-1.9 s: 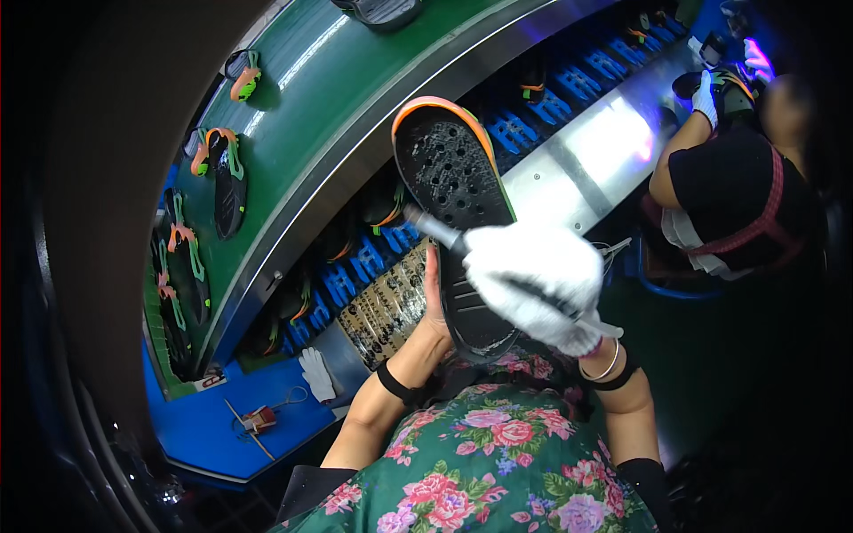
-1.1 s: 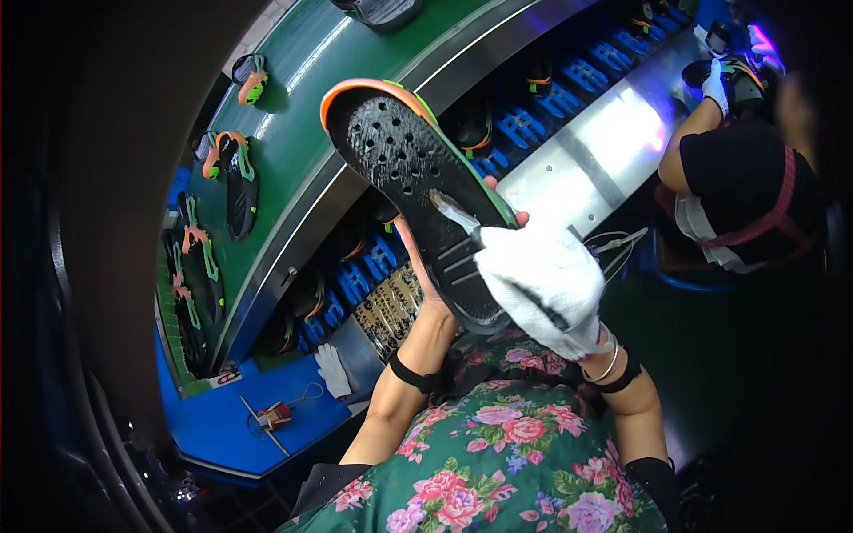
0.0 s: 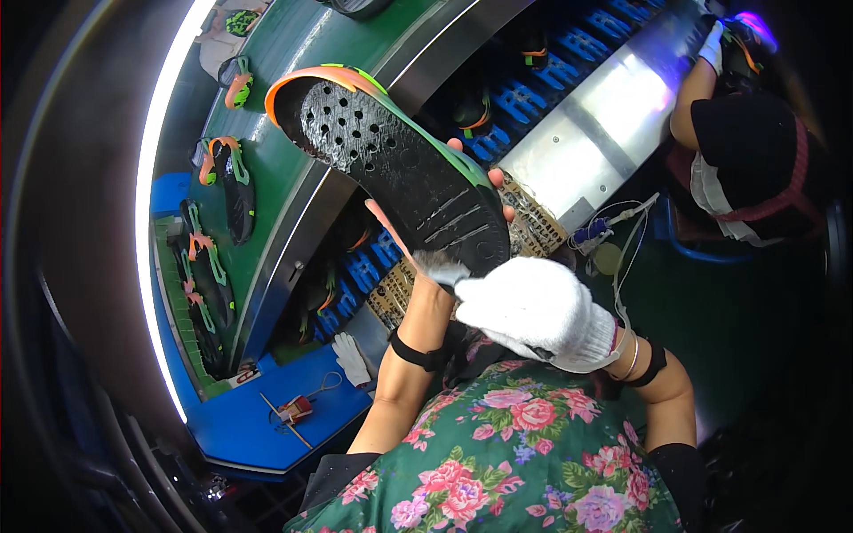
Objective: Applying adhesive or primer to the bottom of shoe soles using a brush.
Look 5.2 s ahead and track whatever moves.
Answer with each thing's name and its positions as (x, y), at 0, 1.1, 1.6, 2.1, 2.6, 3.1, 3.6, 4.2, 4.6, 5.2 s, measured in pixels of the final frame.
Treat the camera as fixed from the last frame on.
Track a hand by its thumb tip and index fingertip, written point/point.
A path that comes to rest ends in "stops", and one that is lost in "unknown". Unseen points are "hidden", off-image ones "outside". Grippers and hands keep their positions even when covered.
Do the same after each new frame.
adhesive brush with feed tube: (467, 284) (460, 315) (465, 301) (464, 290) (472, 263) (566, 110) (485, 236) (524, 260) (513, 266) (526, 256)
black sole with orange and green trim: (400, 171) (441, 153) (492, 158) (496, 161) (477, 143) (500, 196) (475, 141) (369, 190) (273, 144) (277, 141)
left hand: (358, 202)/(457, 140) (364, 189)/(460, 152) (386, 197)/(439, 178) (384, 190)/(441, 173) (411, 169)/(462, 150) (442, 202)/(507, 192) (398, 161)/(467, 147) (293, 250)/(392, 161) (255, 165)/(280, 123) (389, 27)/(333, 21)
right hand: (484, 317)/(468, 306) (493, 333)/(477, 322) (501, 322)/(488, 311) (492, 318)/(480, 308) (499, 283)/(494, 266) (577, 140)/(564, 115) (511, 258)/(503, 243) (552, 268)/(539, 248) (529, 270)/(521, 254) (542, 258)/(533, 243)

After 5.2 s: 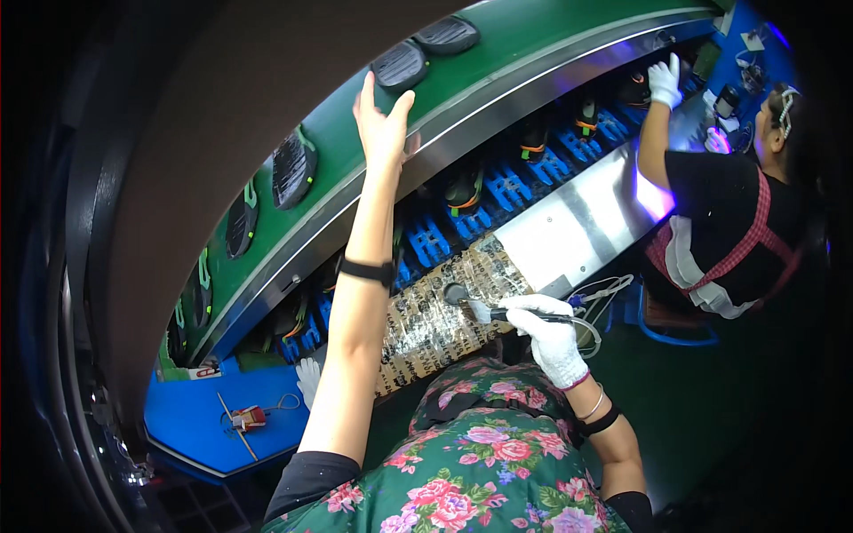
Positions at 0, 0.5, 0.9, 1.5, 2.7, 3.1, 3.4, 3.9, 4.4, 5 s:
adhesive brush with feed tube: (498, 314) (554, 295) (572, 297) (607, 285) (571, 249) (542, 290) (538, 283) (539, 278) (538, 285) (530, 288)
black sole with orange and green trim: (399, 64) (452, 29) (454, 32) (445, 315) (536, 297) (539, 303) (535, 294) (516, 286) (518, 282) (506, 276)
left hand: (412, 92)/(368, 75) (482, 54)/(480, 45) (423, 60)/(417, 56) (391, 217)/(397, 219) (453, 271)/(539, 259) (461, 294)/(545, 286) (472, 286)/(542, 274) (476, 279)/(544, 277) (469, 274)/(543, 275) (456, 270)/(533, 272)
right hand: (513, 317)/(506, 304) (564, 298)/(558, 288) (581, 302)/(577, 290) (620, 293)/(623, 290) (577, 293)/(582, 275) (553, 337)/(554, 307) (540, 337)/(537, 307) (544, 323)/(548, 299) (534, 325)/(535, 302) (536, 334)/(533, 312)

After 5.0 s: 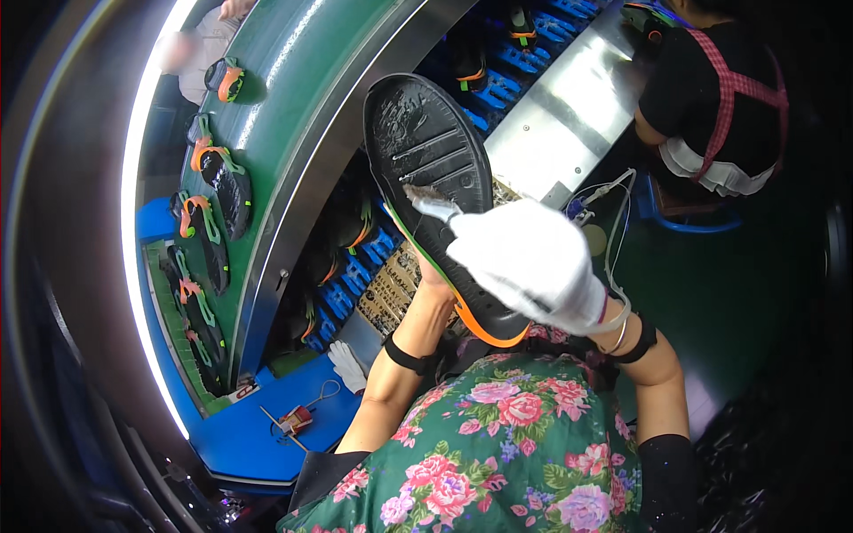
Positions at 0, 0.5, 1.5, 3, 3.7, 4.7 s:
adhesive brush with feed tube: (456, 217) (445, 275) (447, 265) (459, 257) (461, 265) (460, 279)
black sole with orange and green trim: (443, 207) (420, 199) (374, 173) (355, 150) (338, 140) (362, 149)
left hand: (396, 216)/(482, 191) (370, 211)/(475, 203) (359, 190)/(432, 175) (364, 168)/(420, 160) (355, 163)/(417, 159) (376, 176)/(426, 155)
right hand: (481, 266)/(464, 244) (467, 296)/(448, 279) (473, 289)/(464, 272) (483, 283)/(478, 265) (486, 296)/(475, 273) (485, 312)/(475, 304)

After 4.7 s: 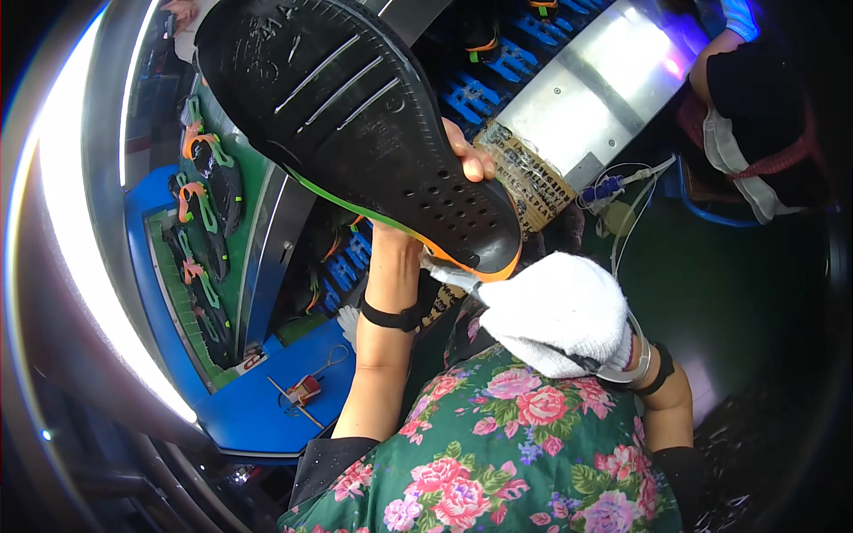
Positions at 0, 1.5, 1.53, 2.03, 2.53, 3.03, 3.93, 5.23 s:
adhesive brush with feed tube: (480, 289) (521, 254) (524, 249) (502, 267) (500, 265) (502, 237) (514, 154) (511, 78)
black sole with orange and green trim: (373, 136) (396, 128) (397, 127) (455, 125) (487, 122) (520, 140) (490, 157) (508, 153)
left hand: (390, 169)/(450, 145) (425, 143)/(469, 137) (422, 144)/(467, 138) (361, 102)/(486, 84) (372, 81)/(510, 86) (464, 69)/(524, 116) (458, 149)/(501, 143) (440, 172)/(526, 138)
right hand: (502, 323)/(494, 322) (541, 284)/(541, 268) (541, 280)/(541, 267) (524, 288)/(515, 273) (532, 282)/(526, 273) (528, 274)/(505, 264) (539, 174)/(532, 154) (553, 147)/(525, 116)

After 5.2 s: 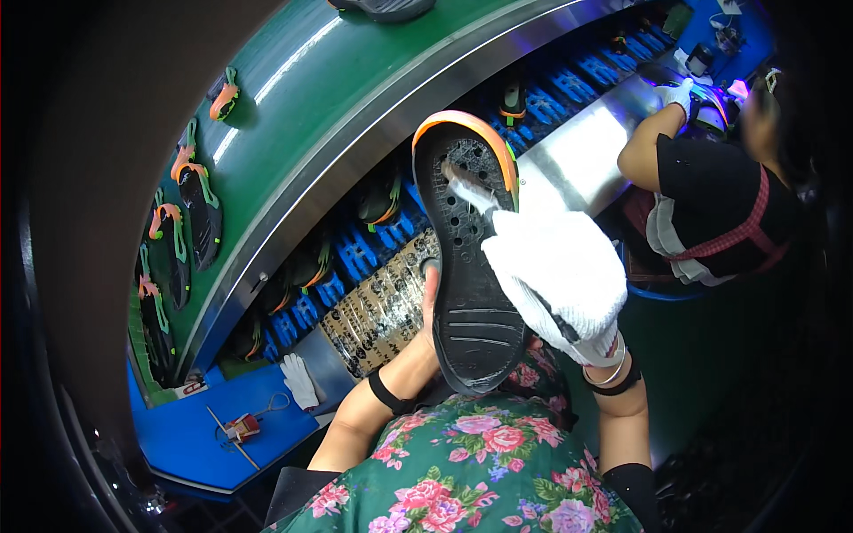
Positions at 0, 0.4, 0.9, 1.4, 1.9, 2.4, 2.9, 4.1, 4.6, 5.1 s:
adhesive brush with feed tube: (492, 213) (491, 219) (476, 237) (473, 242) (472, 256) (468, 297) (482, 276) (476, 325) (488, 333) (491, 345)
black sole with orange and green trim: (469, 253) (476, 248) (465, 219) (438, 203) (438, 182) (435, 177) (433, 175) (472, 174) (512, 197) (516, 208)
left hand: (409, 261)/(486, 243) (427, 264)/(493, 248) (409, 234)/(491, 217) (383, 220)/(472, 178) (380, 200)/(467, 155) (375, 195)/(475, 146) (366, 200)/(474, 156) (382, 189)/(487, 173) (440, 194)/(487, 194) (434, 201)/(491, 203)
right hand: (511, 267)/(497, 248) (511, 280)/(500, 249) (489, 294)/(477, 269) (493, 282)/(492, 266) (476, 312)/(464, 291) (490, 321)/(489, 310) (501, 316)/(492, 305) (503, 356)/(489, 344) (513, 355)/(504, 342) (512, 366)/(512, 361)

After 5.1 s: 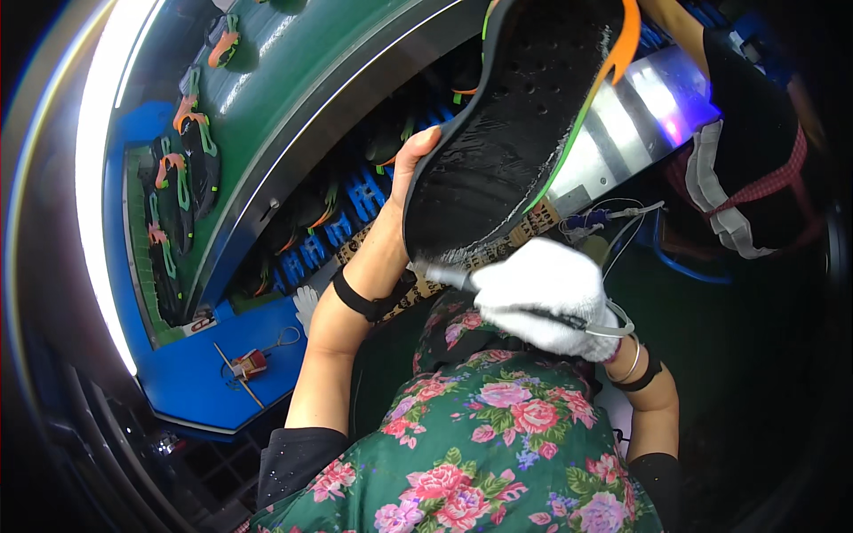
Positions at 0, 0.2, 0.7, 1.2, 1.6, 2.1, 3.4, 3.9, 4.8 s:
adhesive brush with feed tube: (473, 282) (490, 265) (491, 249) (575, 55) (479, 257) (470, 276) (549, 210) (601, 184) (510, 187)
black sole with orange and green trim: (513, 127) (506, 137) (492, 124) (501, 145) (478, 110) (457, 106) (222, 79) stops
black sole with orange and green trim: hidden hidden hidden hidden hidden hidden outside (299, 66) (478, 232)
left hand: (424, 121)/(495, 128) (413, 126)/(497, 123) (412, 118)/(512, 115) (429, 136)/(519, 146) (413, 106)/(504, 105) (368, 108)/(476, 93) outside (210, 151)/(204, 141) (414, 178)/(503, 186)
right hand: (498, 310)/(494, 303) (504, 305)/(504, 290) (509, 277)/(510, 257) (583, 101)/(576, 74) (511, 274)/(497, 248) (502, 285)/(495, 264) (569, 213)/(560, 197) (623, 190)/(616, 175) (540, 198)/(527, 168)

